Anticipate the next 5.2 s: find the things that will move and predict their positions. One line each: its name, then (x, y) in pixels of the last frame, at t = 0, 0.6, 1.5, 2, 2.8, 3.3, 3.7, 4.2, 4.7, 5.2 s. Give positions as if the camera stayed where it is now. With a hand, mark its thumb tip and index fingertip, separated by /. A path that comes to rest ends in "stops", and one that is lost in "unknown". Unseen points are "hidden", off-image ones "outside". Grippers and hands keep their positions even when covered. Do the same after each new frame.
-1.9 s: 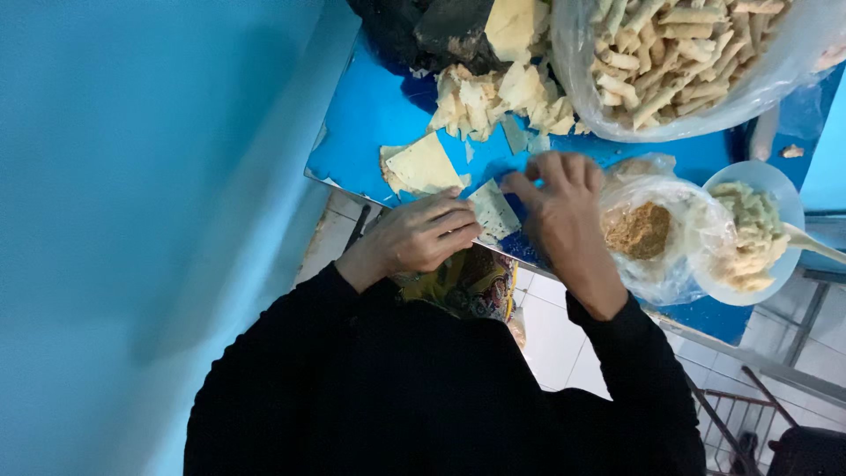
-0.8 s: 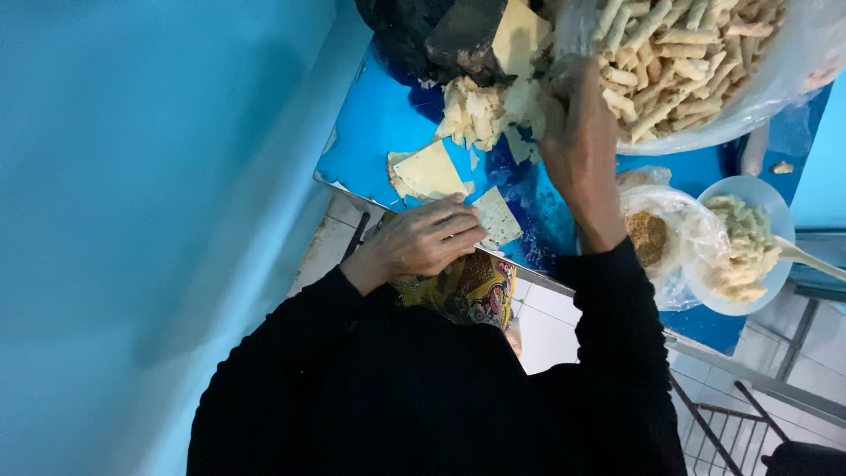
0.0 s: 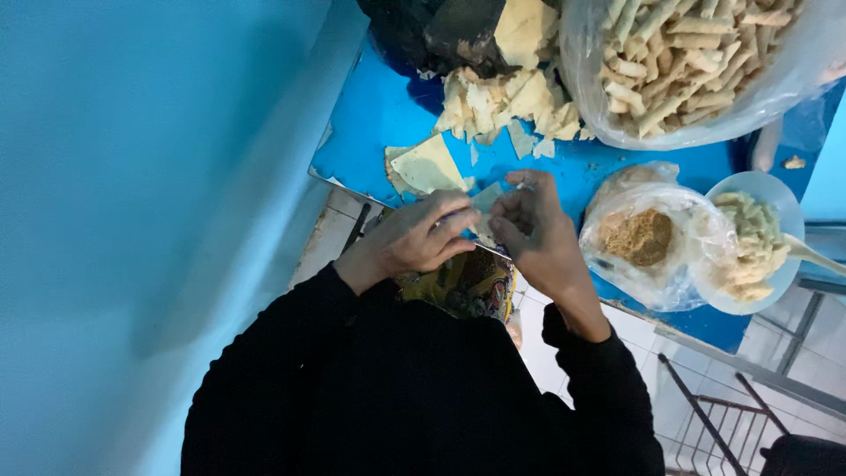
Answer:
left hand: (472, 250)/(473, 217) (466, 248)/(472, 232) (462, 226)/(461, 213) (460, 219)/(456, 201) (457, 225)/(472, 212) (463, 236)/(478, 224) (468, 217)/(475, 215) (476, 224)/(480, 212) (477, 202)/(477, 202) (473, 205)/(478, 193)
right hand: (493, 222)/(512, 179) (630, 232)/(642, 222) (632, 233)/(657, 215) (485, 230)/(480, 213) (524, 229)/(530, 192) (503, 236)/(506, 195) (493, 219)/(503, 175) (502, 229)/(504, 195) (502, 212)/(510, 172) (502, 207)/(519, 158)

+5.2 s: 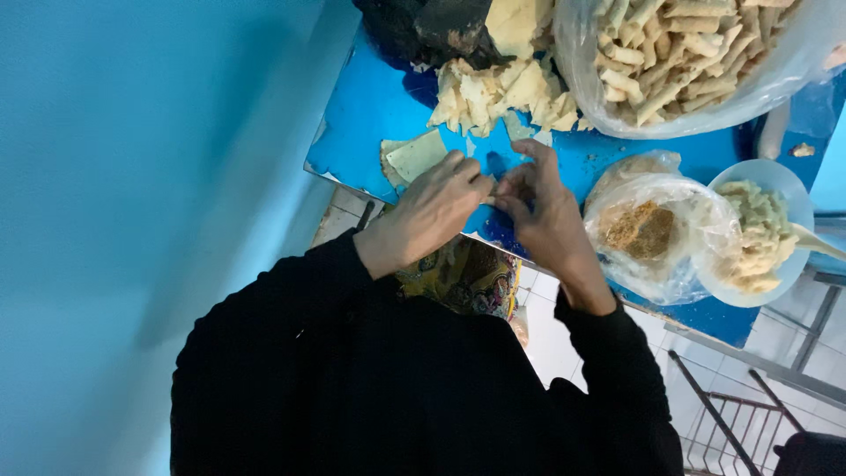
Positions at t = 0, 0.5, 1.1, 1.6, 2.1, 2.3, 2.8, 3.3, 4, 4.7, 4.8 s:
pale triangular pastry wrapper: (418, 155) (418, 155) (418, 155) (418, 155) (417, 156) (412, 158) (495, 120) (493, 211) stops
left hand: (474, 200)/(478, 187) (466, 222)/(477, 202) (490, 210)/(476, 149) (408, 152)/(412, 117) (427, 180)/(410, 121) (401, 162)/(404, 121) (405, 163)/(406, 125) (467, 247)/(473, 228) stops
right hand: (501, 200)/(518, 150) (501, 219)/(507, 178) (513, 214)/(510, 170) (623, 130)/(631, 95) (439, 171)/(438, 119) (424, 190)/(430, 129) (515, 144)/(546, 96) (658, 265)/(696, 226) (714, 311)/(721, 300) (511, 211)/(505, 165) (514, 219)/(511, 180)

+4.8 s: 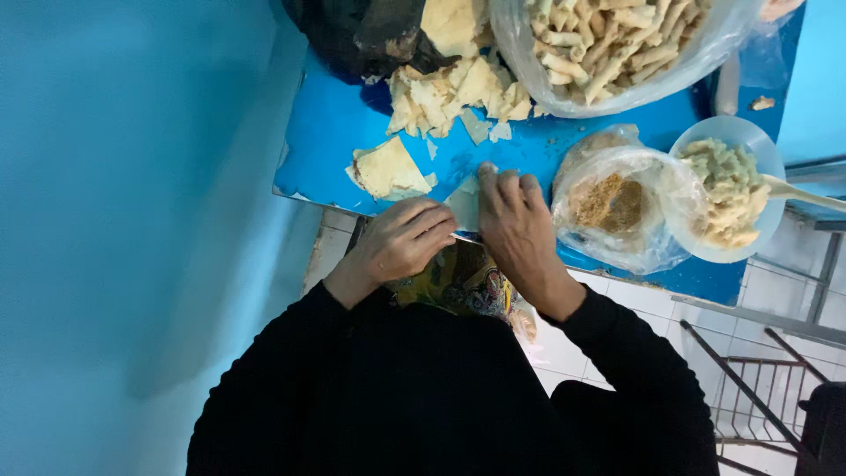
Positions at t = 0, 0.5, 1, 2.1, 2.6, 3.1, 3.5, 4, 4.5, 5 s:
pale triangular pastry wrapper: (464, 204) (464, 204) (464, 204) (476, 206) (476, 205) (478, 207) (470, 202) (473, 197) stops
left hand: (454, 243)/(455, 225) (451, 242)/(453, 224) (449, 218)/(435, 210) (452, 237)/(471, 215) (450, 233)/(470, 215) (457, 228)/(469, 217) (453, 231)/(466, 218) (459, 214)/(465, 200) (463, 213)/(469, 209) (456, 218)/(465, 204)
right hand: (495, 212)/(486, 174) (593, 209)/(599, 194) (569, 207)/(579, 192) (511, 215)/(509, 180) (501, 215)/(502, 177) (510, 219)/(504, 186) (489, 213)/(483, 171) (480, 218)/(482, 163) (488, 214)/(486, 169) (488, 214)/(489, 175)

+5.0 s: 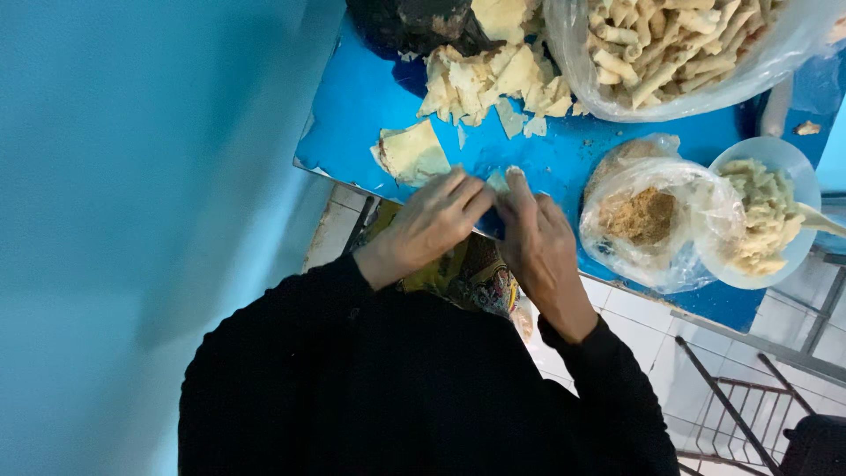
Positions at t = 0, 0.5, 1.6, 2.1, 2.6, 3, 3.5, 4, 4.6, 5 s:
torn pastry wrapper: (414, 152) (414, 152) (414, 152) (439, 130) (527, 172) (527, 77) (506, 69) hidden hidden hidden
ragged pastry wrapper: hidden hidden hidden hidden (424, 154) (424, 154) (412, 152) (528, 60) (506, 71) (506, 71)
lacy perforated pastry wrapper: hidden hidden hidden hidden hidden hidden hidden (426, 154) (407, 147) (431, 154)
left hand: (472, 211)/(483, 198) (472, 219)/(481, 201) (409, 162)/(414, 131) (407, 156)/(401, 119) (414, 160)/(408, 126) (395, 139)/(391, 139) (389, 138)/(394, 120) (420, 169)/(406, 132) (405, 164)/(383, 140) (426, 157)/(416, 139)
right hand: (505, 211)/(513, 171) (509, 215)/(509, 177) (493, 153)/(497, 106) (460, 131)/(481, 90) (556, 170)/(565, 124) (544, 113)/(598, 48) (429, 144)/(434, 89) (537, 54)/(552, 6) (427, 151)/(428, 109) (446, 166)/(481, 107)

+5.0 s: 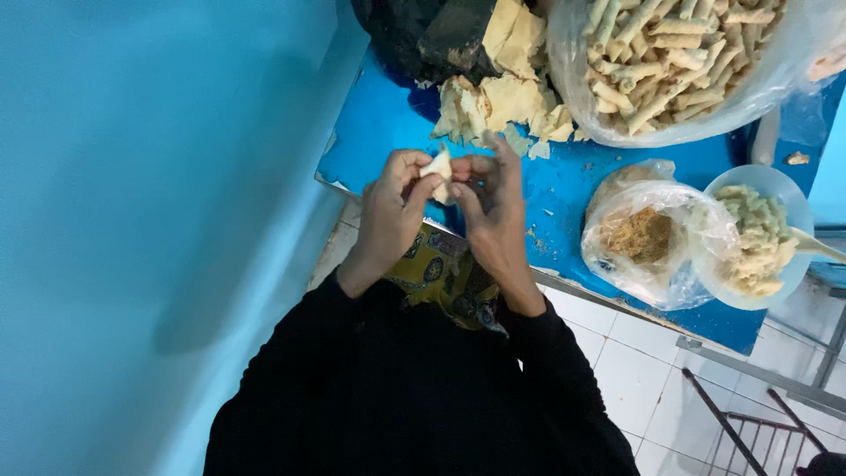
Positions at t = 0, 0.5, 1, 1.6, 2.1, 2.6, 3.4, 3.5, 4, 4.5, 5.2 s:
lacy perforated pastry wrapper: (440, 175) (462, 189) (462, 202) (498, 189) (563, 191) (506, 216) stops
smooth fan-shaped pastry wrapper stack: (436, 176) (462, 191) (459, 203) (451, 190) (417, 169) (408, 168) stops
left hand: (436, 176)/(427, 160) (453, 193)/(451, 172) (446, 195)/(450, 193) (429, 187)/(424, 194) (398, 165)/(391, 146) (484, 252)/(485, 229) (473, 250)/(477, 230) (472, 249)/(478, 228) (474, 256)/(483, 234) stops
right hand: (454, 186)/(488, 131) (479, 192)/(523, 152) (484, 193)/(518, 152) (509, 188)/(545, 148) (571, 182)/(643, 145) (650, 274)/(670, 241) (714, 323)/(713, 307) (715, 323)/(717, 306) (726, 328)/(724, 317) (534, 232)/(504, 190) (528, 219)/(499, 200)

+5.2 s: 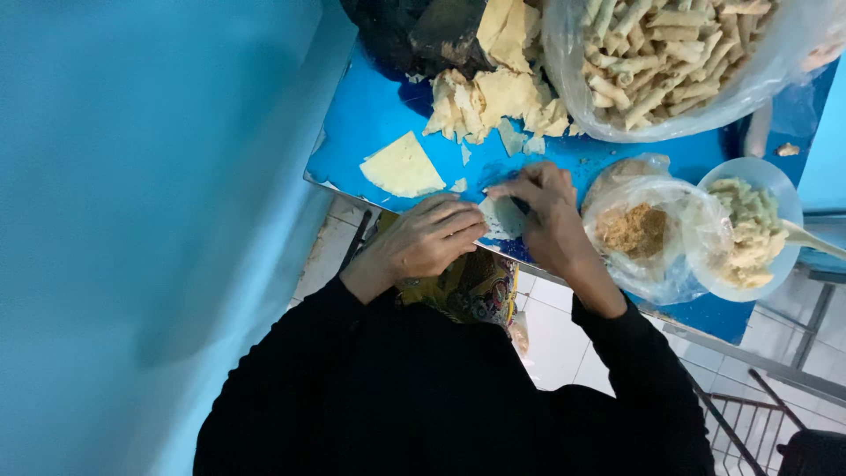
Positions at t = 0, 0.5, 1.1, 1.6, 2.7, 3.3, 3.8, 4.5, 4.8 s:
pale torn pastry piece: hidden hidden (531, 77) (499, 149) (457, 164) (492, 219) stops
left hand: (474, 251)/(482, 229) (474, 250)/(481, 229) (478, 244)/(485, 227) (490, 153)/(494, 133) (466, 160)/(465, 146) (480, 217)/(477, 194) (466, 246)/(472, 226) (454, 240)/(465, 226) (457, 239)/(468, 227)
right hand: (521, 214)/(492, 195) (543, 161)/(524, 137) (545, 71)/(553, 52) (519, 140)/(536, 82) (531, 58)/(547, 10) (505, 215)/(529, 142) (524, 219)/(548, 163) (709, 160)/(714, 148) (642, 219)/(662, 206)

